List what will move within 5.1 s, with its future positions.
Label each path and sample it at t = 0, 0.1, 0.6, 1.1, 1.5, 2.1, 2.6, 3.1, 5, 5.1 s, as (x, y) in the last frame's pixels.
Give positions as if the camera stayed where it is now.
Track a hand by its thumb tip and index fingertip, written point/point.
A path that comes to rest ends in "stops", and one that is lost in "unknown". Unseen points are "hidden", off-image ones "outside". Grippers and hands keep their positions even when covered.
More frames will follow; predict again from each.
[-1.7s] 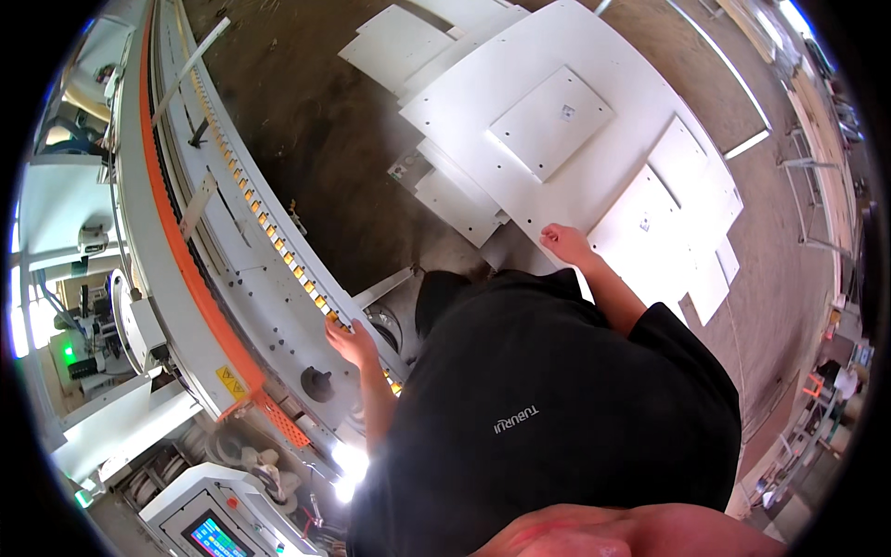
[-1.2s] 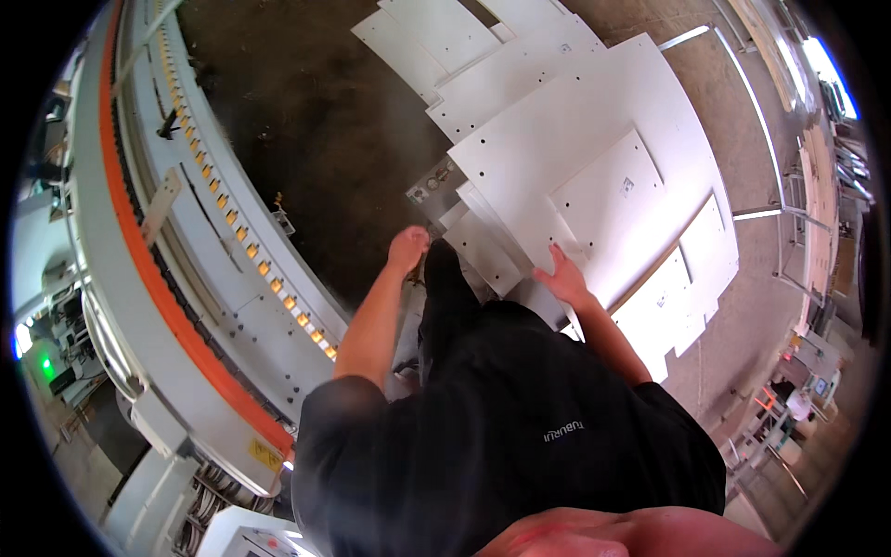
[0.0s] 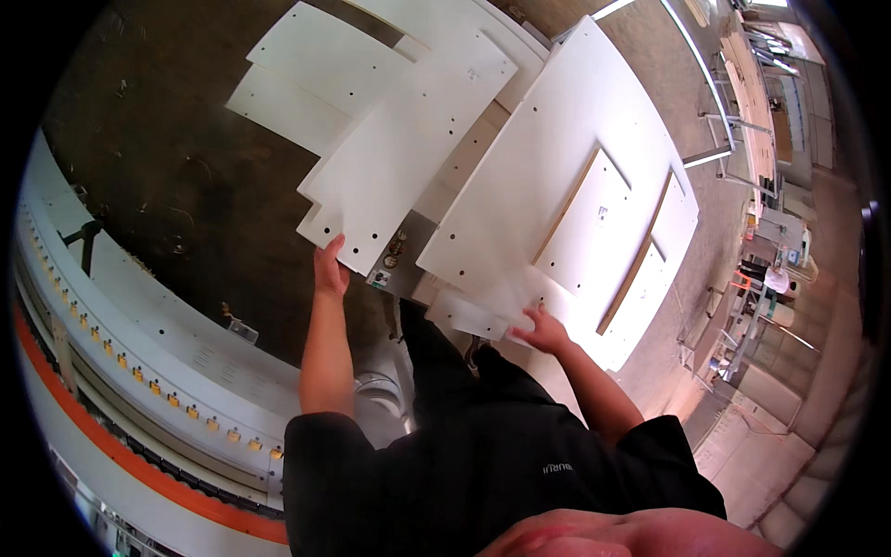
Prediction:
long white notched panel: (406, 146) (403, 158) (481, 342) (651, 424) (639, 348) (631, 355) (573, 475) (523, 543) outside outside
long white notched panel: hidden hidden hidden hidden hidden (535, 210) (535, 210) (535, 210) (567, 250) (561, 245)
left hand: (343, 236)/(341, 221) (340, 249)/(336, 231) (366, 387)/(351, 352) (486, 457)/(471, 424) (517, 388)/(506, 369) (508, 387)/(503, 380) (498, 496)/(499, 492) (510, 519)/(511, 513) (512, 503)/(503, 504) (514, 499)/(504, 499)
right hand: (511, 330)/(527, 308) (504, 307)/(511, 294) (426, 261)/(410, 264) (547, 364)/(535, 362) (566, 323)/(556, 323) (553, 350)/(541, 354) (580, 328)/(568, 326) (497, 482)/(494, 476) (532, 357)/(525, 345) (536, 347)/(528, 334)

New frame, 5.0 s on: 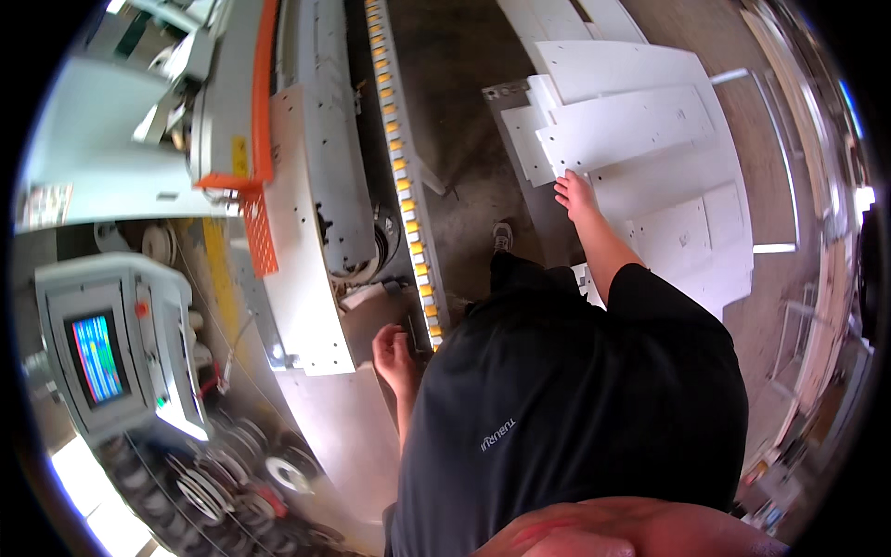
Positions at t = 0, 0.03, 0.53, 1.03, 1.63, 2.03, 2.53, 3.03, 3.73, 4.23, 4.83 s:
long white notched panel: (626, 128) (624, 129) (622, 133) (600, 166) (469, 241) (357, 342) (312, 398) (308, 402) (308, 402) (322, 399) (314, 367)
air blow gun with hose: (227, 373) (227, 373) (227, 373) (227, 373) (227, 373) (227, 373) (227, 373) (226, 375) (300, 409) (364, 484) (368, 474)
left hand: (399, 338)/(389, 328) (408, 330)/(399, 319) (464, 273)/(460, 262) (520, 218)/(524, 206) (363, 362)/(365, 353) (373, 447)/(379, 443) (328, 416)/(321, 415) (228, 366)/(227, 367) (306, 413)/(295, 417) (371, 487)/(362, 490) (373, 474)/(365, 481)
right hand: (562, 170)/(559, 173) (569, 170)/(566, 173) (565, 180)/(558, 184) (541, 238)/(528, 238) (555, 191)/(537, 189) (387, 261)/(387, 259) (382, 300)/(379, 301) (485, 260)/(478, 260) (392, 282)/(393, 284) (344, 319)/(357, 321) (334, 297)/(349, 298)

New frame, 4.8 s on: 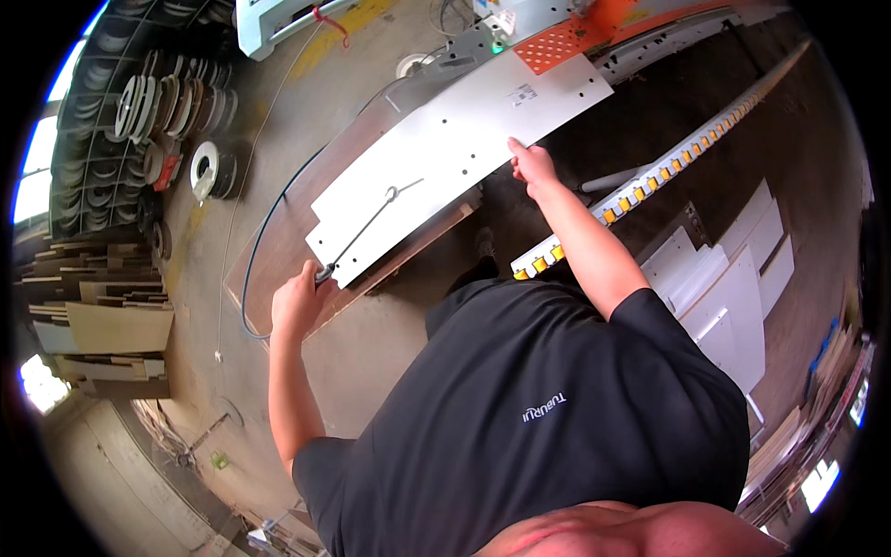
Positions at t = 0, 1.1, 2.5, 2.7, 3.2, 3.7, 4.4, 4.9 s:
long white notched panel: (450, 153) (538, 97) hidden hidden hidden hidden hidden hidden
air blow gun with hose: (326, 274) (315, 273) (527, 367) (515, 344) (475, 277) (309, 79) (339, 41) (339, 41)
left hand: (331, 281)/(314, 277) (322, 280)/(306, 273) (517, 367)/(527, 354) (500, 383)/(505, 372) (467, 280)/(465, 265) (329, 79)/(321, 76) (415, 164)/(420, 157) (432, 215)/(429, 216)
right hand: (509, 141)/(512, 156) (536, 152)/(534, 157) (550, 421)/(544, 411) (552, 433)/(549, 425) (524, 388)/(516, 391) (550, 370)/(545, 371) (518, 377)/(515, 379) (500, 392)/(498, 395)

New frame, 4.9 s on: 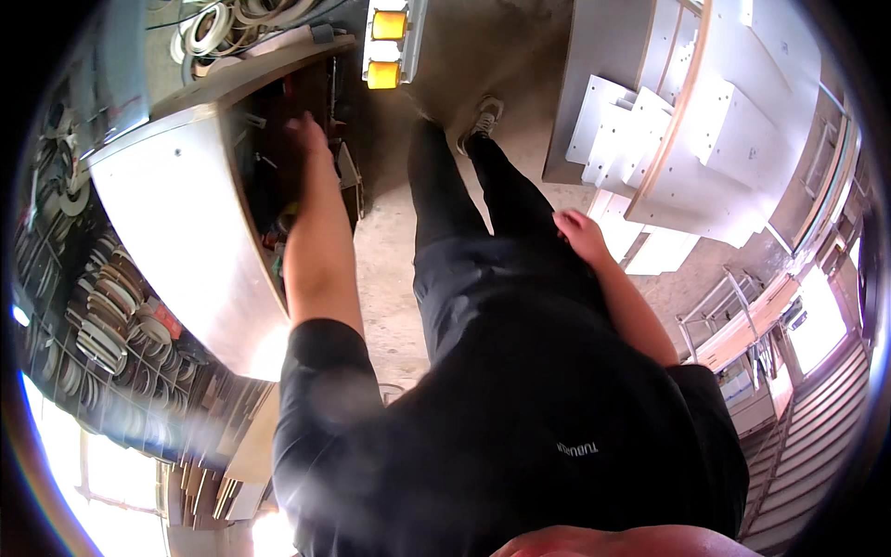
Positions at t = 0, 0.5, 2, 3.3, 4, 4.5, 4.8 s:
left hand: (302, 112)/(304, 115) (266, 75)/(256, 81) (468, 204)/(462, 182) unknown

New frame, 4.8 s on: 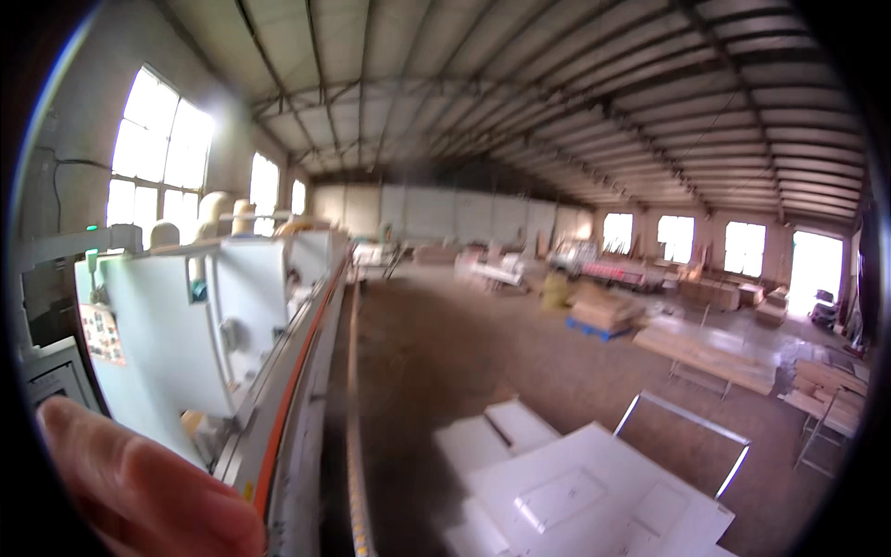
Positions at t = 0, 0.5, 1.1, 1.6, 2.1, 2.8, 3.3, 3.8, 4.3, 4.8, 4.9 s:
left hand: (449, 507)/(438, 467) (555, 475)/(546, 441) (487, 552)/(475, 524) outside outside outside outside stops

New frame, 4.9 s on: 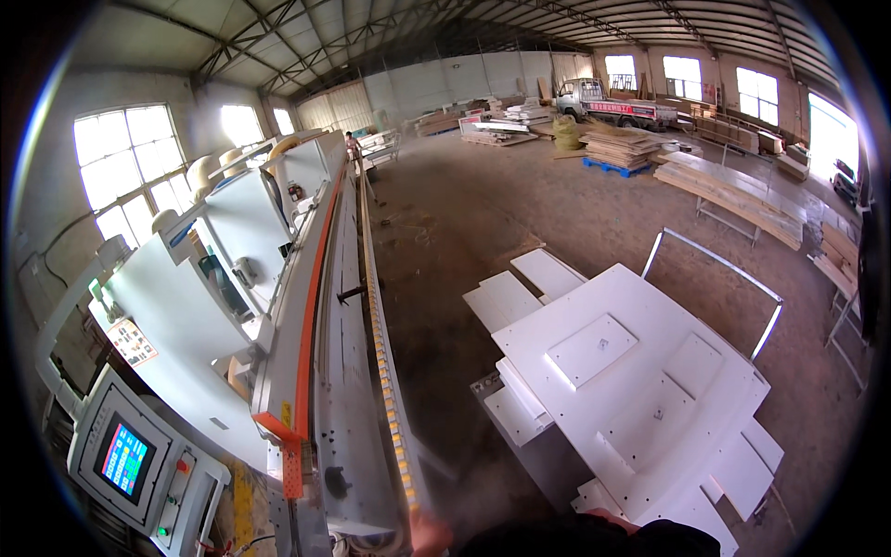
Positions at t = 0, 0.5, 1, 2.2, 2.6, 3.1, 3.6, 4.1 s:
right hand: (571, 509)/(571, 510) (572, 510)/(571, 511) (572, 510)/(571, 512) (572, 528)/(572, 532) (570, 530)/(570, 531) (578, 529)/(577, 528) stops

